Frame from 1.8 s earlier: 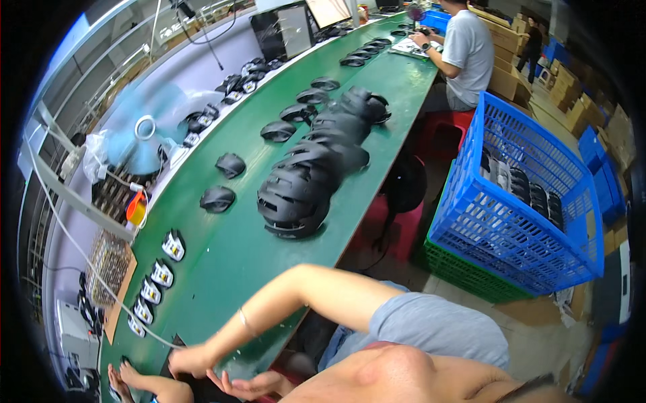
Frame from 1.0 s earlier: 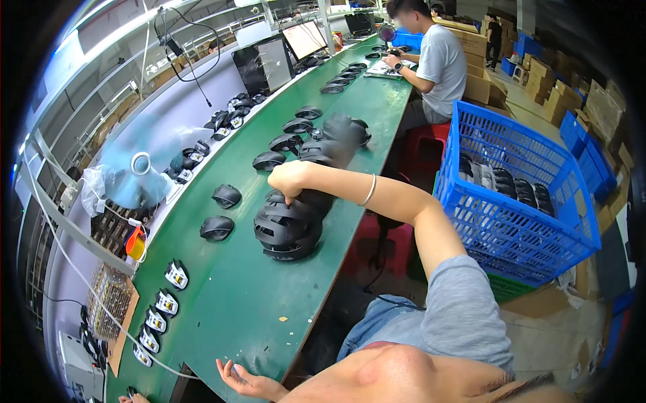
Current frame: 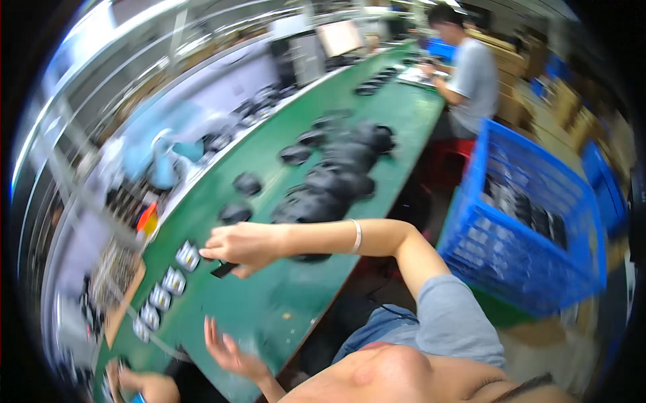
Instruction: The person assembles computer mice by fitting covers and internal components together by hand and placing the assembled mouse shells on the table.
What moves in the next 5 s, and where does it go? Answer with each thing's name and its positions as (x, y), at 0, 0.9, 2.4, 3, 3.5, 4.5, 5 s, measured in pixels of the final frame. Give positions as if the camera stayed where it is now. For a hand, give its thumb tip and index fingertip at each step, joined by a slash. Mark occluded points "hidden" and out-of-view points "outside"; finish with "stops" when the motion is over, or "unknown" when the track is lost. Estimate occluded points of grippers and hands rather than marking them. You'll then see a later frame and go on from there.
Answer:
black mouse top cover: (225, 268) (235, 279) (228, 269) (231, 275) (222, 274) stops
mouse base with white insert: (188, 256) (188, 256) (206, 281) (228, 284) (220, 282) stops
left hand: (223, 335)/(211, 322) (213, 288)/(216, 288) (187, 283)/(199, 268) (210, 275)/(217, 267) (210, 276)/(205, 270) (222, 275)/(212, 270) (222, 275)/(211, 271)
right hand: (242, 264)/(211, 247) (239, 293)/(217, 282) (234, 278)/(213, 254) (234, 281)/(224, 256) (230, 269)/(225, 259) (234, 267)/(231, 263) (234, 268)/(231, 263)

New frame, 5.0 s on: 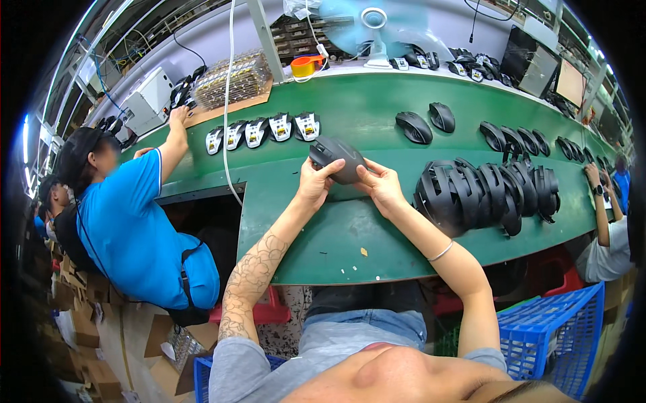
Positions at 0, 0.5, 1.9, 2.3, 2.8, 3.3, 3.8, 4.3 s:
black mouse top cover: (338, 159) (335, 161) (404, 134) stops
black mouse top cover: hidden hidden hidden hidden (436, 178) (371, 116) (349, 161) (353, 163)
left hand: (343, 162)/(334, 148) (309, 145)/(327, 148) (360, 177)/(359, 160) (422, 190)/(416, 163) (441, 179)/(429, 173) (360, 109)/(359, 109) (347, 166)/(349, 161) (339, 157)/(343, 162)
right hand: (358, 165)/(356, 158) (354, 169)/(355, 158) (370, 180)/(370, 142) (356, 180)/(356, 156) (361, 176)/(361, 151) (363, 171)/(366, 151) (350, 177)/(358, 147) (350, 176)/(359, 149)

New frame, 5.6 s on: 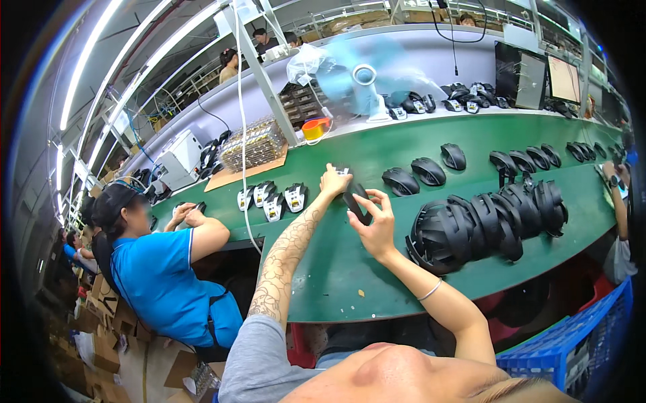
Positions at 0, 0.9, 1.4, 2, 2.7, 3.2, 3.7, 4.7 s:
black mouse top cover: (357, 200) (347, 213) (339, 211) (341, 207) (359, 202) (389, 191) (393, 183) (392, 175)
mouse base with white insert: (342, 174) (342, 220) (337, 217) (339, 213) hidden hidden hidden hidden
left hand: (352, 176)/(329, 165) (324, 205)/(341, 205) (338, 207)/(328, 203) (345, 212)/(338, 199) (319, 194)/(342, 197) (334, 198)/(351, 203) (430, 276)/(445, 241) (404, 188)/(399, 185)
right hand: (352, 216)/(356, 197) (346, 230)/(354, 201) (365, 209)/(354, 217) (367, 205)/(362, 207) (381, 204)/(368, 211) (396, 202)/(391, 206) (380, 216)/(376, 197) (364, 217)/(363, 209)

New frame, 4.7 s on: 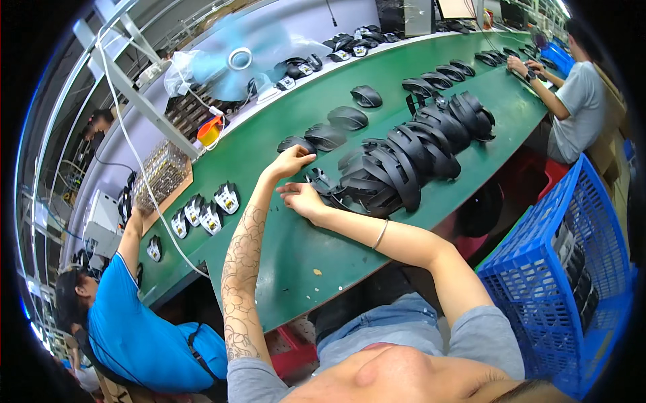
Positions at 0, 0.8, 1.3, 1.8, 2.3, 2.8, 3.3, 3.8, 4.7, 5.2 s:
black mouse top cover: (321, 183) (319, 190) (262, 190) (270, 196) (270, 206) (263, 204) (282, 194) (282, 176) (264, 212) (254, 211)
mouse base with white insert: (227, 197) (227, 197) (227, 197) (227, 197) (227, 197) (227, 197) (227, 197) (241, 187) (259, 221) (250, 218)
mouse base with white insert: (195, 210) (195, 210) (195, 210) (195, 210) (195, 210) (195, 210) (204, 218) (193, 225) stops
left hand: (314, 155)/(307, 153) (312, 192)/(310, 174) (239, 185)/(235, 185) (246, 210)/(240, 202) (255, 213)/(259, 214) (194, 186)/(181, 186) (209, 206)/(197, 217) (248, 173)/(228, 175) (240, 210)/(247, 204) (251, 208)/(238, 206)
right hand: (286, 200)/(282, 192) (280, 206)/(273, 203) (283, 183)/(278, 193) (273, 213)/(269, 182) (276, 218)/(266, 194) (264, 222)/(256, 203) (280, 209)/(277, 193) (278, 196)/(278, 168) (272, 226)/(266, 195) (276, 202)/(272, 202)

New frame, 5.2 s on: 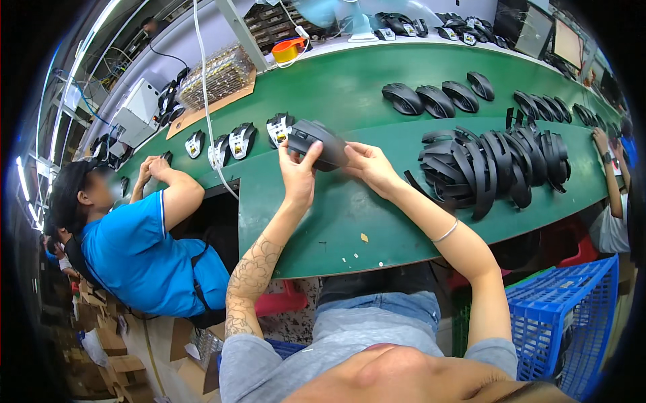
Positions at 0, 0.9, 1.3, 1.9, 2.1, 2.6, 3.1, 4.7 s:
black mouse top cover: (317, 145) (321, 151) (328, 149) (365, 127) (364, 119) (379, 103) stops
black mouse top cover: hidden hidden hidden hidden hidden (430, 192) (431, 196) (344, 147)
mouse base with white insert: (313, 152) (310, 167) (322, 161) hidden hidden hidden hidden hidden
mouse base with white insert: (280, 129) (280, 129) (280, 129) (280, 129) (280, 129) (280, 129) (280, 129) (281, 116)
left hand: (317, 142)/(301, 133) (291, 139)/(305, 137) (294, 137)/(312, 140) (308, 139)/(333, 143) (314, 140)/(334, 144) (347, 164)/(345, 154) (412, 197)/(411, 180) (326, 108)/(309, 94)
right hand: (345, 146)/(338, 143) (347, 143)/(345, 141) (354, 135)/(344, 149) (375, 128)/(368, 138) (364, 133)/(365, 131) (352, 154)/(346, 142) (329, 209)/(316, 199) (323, 164)/(324, 144)

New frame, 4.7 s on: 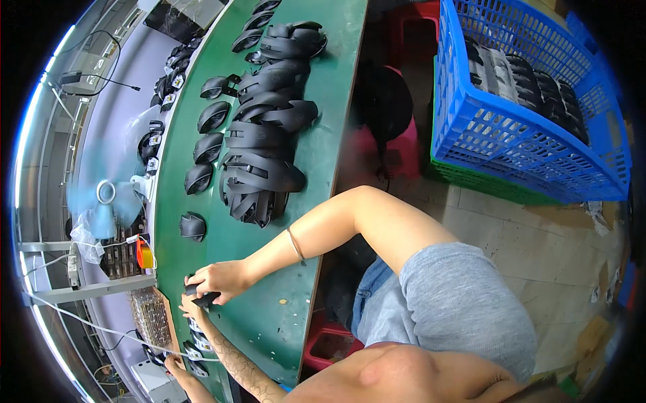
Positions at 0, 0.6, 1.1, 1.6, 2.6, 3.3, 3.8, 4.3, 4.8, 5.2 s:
black mouse top cover: (203, 293) (206, 317) (203, 307) (208, 307) (198, 317) (201, 315) (198, 300) (187, 271) (182, 261) (182, 261)
mouse base with white insert: (191, 294) (197, 324) (214, 315) (232, 294) (219, 298) (223, 293) hidden hidden hidden hidden
left hand: (195, 254)/(180, 262) (188, 322)/(192, 306) (202, 322)/(202, 302) (206, 308)/(209, 287) (211, 296)/(198, 300) (202, 303)/(201, 295) (198, 312)/(204, 291) (198, 313)/(200, 291) (231, 266)/(219, 265) (257, 165)/(235, 167)
right hand: (220, 303)/(203, 299) (228, 319)/(203, 323) (226, 315)/(199, 295) (233, 301)/(208, 285) (214, 274)/(212, 272) (212, 271)/(214, 269) (203, 261)/(217, 275) (211, 254)/(209, 248) (235, 275)/(207, 270) (234, 282)/(209, 275)

